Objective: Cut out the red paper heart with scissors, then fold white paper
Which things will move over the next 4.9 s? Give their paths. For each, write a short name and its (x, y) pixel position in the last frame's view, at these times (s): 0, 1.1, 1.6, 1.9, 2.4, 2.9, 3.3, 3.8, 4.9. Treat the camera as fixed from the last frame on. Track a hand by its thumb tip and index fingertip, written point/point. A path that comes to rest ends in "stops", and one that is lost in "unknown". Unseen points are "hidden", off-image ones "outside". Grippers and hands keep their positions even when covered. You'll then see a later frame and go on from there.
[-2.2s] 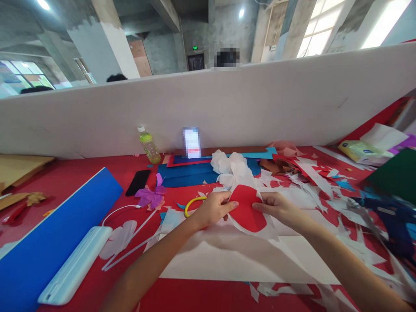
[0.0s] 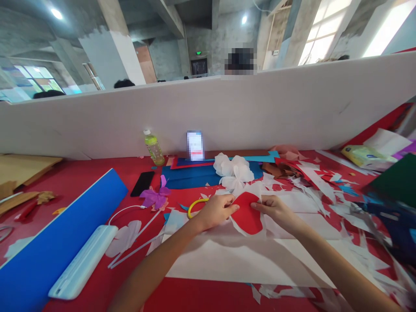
red paper shape on folded white paper: (247, 212) (245, 214) (245, 213) (244, 211) (249, 204) (252, 201) (258, 194) stops
scissors with red and yellow handles: (202, 209) (202, 209) (202, 209) (202, 209) (215, 206) (214, 204) (209, 189) (227, 188) (229, 195)
left hand: (240, 207)/(228, 211) (238, 206)/(226, 210) (238, 205)/(226, 210) (237, 204)/(226, 208) (221, 200)/(218, 204) (212, 212)/(206, 210) (207, 196)/(200, 197) (221, 197)/(223, 193) (222, 202)/(226, 195)
right hand: (251, 204)/(251, 214) (249, 207)/(248, 214) (249, 205)/(248, 214) (250, 207)/(249, 213) (255, 199)/(258, 208) (258, 196)/(266, 206) (266, 190)/(271, 200) stops

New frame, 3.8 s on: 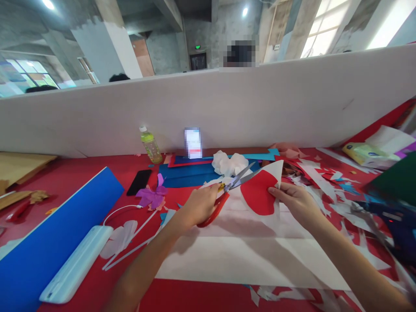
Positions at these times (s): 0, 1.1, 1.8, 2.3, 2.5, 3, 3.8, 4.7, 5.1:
red paper shape on folded white paper: (260, 192) (260, 193) (260, 193) (256, 196) (255, 198) stops
right hand: (269, 189)/(271, 198) (269, 189)/(273, 199) (269, 189)/(274, 200) (265, 192)/(271, 202) (263, 193)/(271, 203) stops

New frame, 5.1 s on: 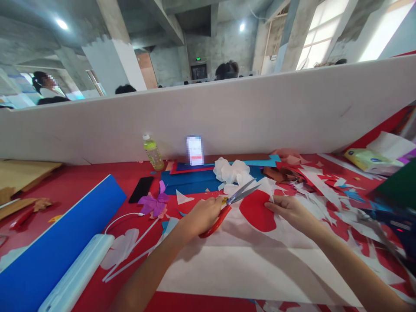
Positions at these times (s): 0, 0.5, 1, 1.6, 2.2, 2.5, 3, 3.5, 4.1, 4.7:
red paper shape on folded white paper: (258, 209) (256, 217) (257, 220) (256, 225) (253, 230) (254, 231) (242, 199) (241, 199) (242, 200) (253, 196)
scissors with red and yellow handles: (228, 202) (231, 205) (232, 208) (223, 216) (220, 227) (220, 227) (220, 227) (220, 227) (220, 227) (224, 216)
left hand: (220, 209)/(225, 203) (224, 209)/(228, 203) (227, 210)/(223, 209) (227, 220)/(220, 218) (245, 223)/(245, 225) (243, 225)/(242, 230) (230, 199)/(220, 208) (231, 201)/(223, 212) (234, 204)/(230, 213) (223, 223)/(218, 218)
right hand: (264, 203)/(277, 213) (260, 209)/(273, 219) (260, 212)/(273, 221) (258, 216)/(273, 224) (256, 223)/(268, 232) (255, 221)/(263, 231) (269, 193)/(263, 197) (252, 206)/(254, 211) (253, 205)/(255, 212) (265, 198)/(268, 210)

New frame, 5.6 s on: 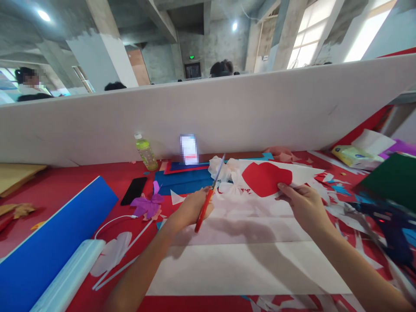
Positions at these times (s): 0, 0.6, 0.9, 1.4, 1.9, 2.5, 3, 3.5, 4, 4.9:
red paper shape on folded white paper: (254, 188) (260, 185) (259, 185) (261, 185) (261, 184) (257, 188) (255, 190) (259, 192) (249, 202) (246, 205)
scissors with red and yellow handles: (212, 191) (222, 194) (222, 195) (222, 196) (221, 195) (221, 196) (220, 196) (209, 185) (210, 205) (210, 210)
left hand: (206, 206)/(211, 204) (213, 210)/(217, 206) (216, 207)/(217, 205) (213, 204)/(215, 205) (216, 202)/(215, 202) (214, 201)/(216, 201) (214, 201)/(215, 202) (204, 196)/(207, 193) (199, 210)/(202, 209) (205, 214)/(202, 214)

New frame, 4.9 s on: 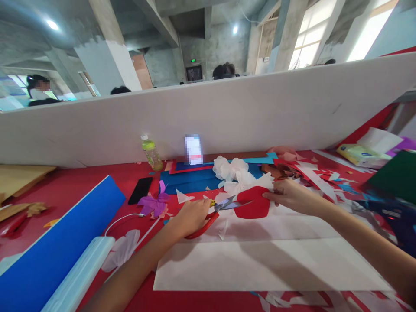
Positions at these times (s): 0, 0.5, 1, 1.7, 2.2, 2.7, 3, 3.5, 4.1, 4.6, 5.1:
red paper shape on folded white paper: (253, 202) (252, 201) (251, 201) (251, 197) (256, 199) (257, 199) (258, 199) (256, 205) (257, 211) stops
scissors with red and yellow handles: (217, 207) (217, 207) (217, 208) (218, 201) (222, 198) (225, 196) (225, 197) (224, 198) (225, 205) (225, 206) (225, 203)
left hand: (213, 211)/(209, 211) (214, 211)/(210, 211) (214, 215)/(208, 213) (209, 208)/(209, 204) (219, 203)/(215, 201) (221, 202)/(216, 201) (221, 202)/(216, 204) (219, 200)/(220, 200) (216, 206)/(217, 209) (216, 207)/(216, 211) (218, 208)/(217, 207)
right hand: (262, 194)/(279, 203) (260, 192)/(277, 200) (258, 191)/(273, 197) (260, 191)/(275, 204) (267, 195)/(275, 210) (268, 196)/(275, 212) (271, 197)/(276, 212) (267, 200)/(280, 215) (267, 202)/(283, 212) (267, 203)/(279, 212) (266, 203)/(279, 213)

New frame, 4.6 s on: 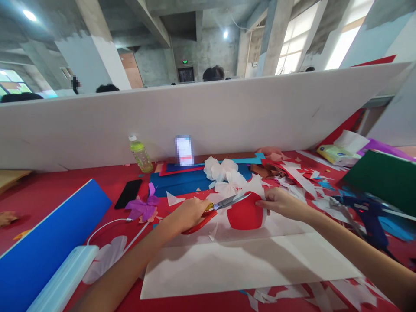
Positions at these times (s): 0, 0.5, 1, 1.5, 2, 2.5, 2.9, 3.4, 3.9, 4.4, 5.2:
red paper shape on folded white paper: (246, 211) (243, 210) (237, 213) (238, 211) (236, 212) (236, 211) (237, 213) (240, 214) (242, 216) (245, 219) (237, 219)
scissors with red and yellow handles: (214, 207) (215, 204) (216, 203) (217, 200) (216, 201) (216, 201) (217, 202) (216, 203) (217, 204) (219, 206) (193, 216)
left hand: (206, 208)/(206, 212) (208, 209)/(207, 208) (211, 207)/(210, 205) (210, 204)/(208, 201) (211, 203)/(207, 204) (210, 202)/(206, 204) (209, 204)/(206, 207) (209, 206)/(207, 209) (209, 205)/(208, 210) (210, 207)/(209, 214) (227, 201)/(226, 202)
right hand: (254, 203)/(266, 210) (253, 202)/(266, 212) (247, 206)/(253, 215) (248, 204)/(256, 216) (247, 205)/(256, 216) (245, 205)/(253, 215) (247, 207)/(254, 217) (250, 206)/(259, 213) (251, 208)/(259, 213) (254, 210)/(264, 214) (246, 210)/(256, 214)

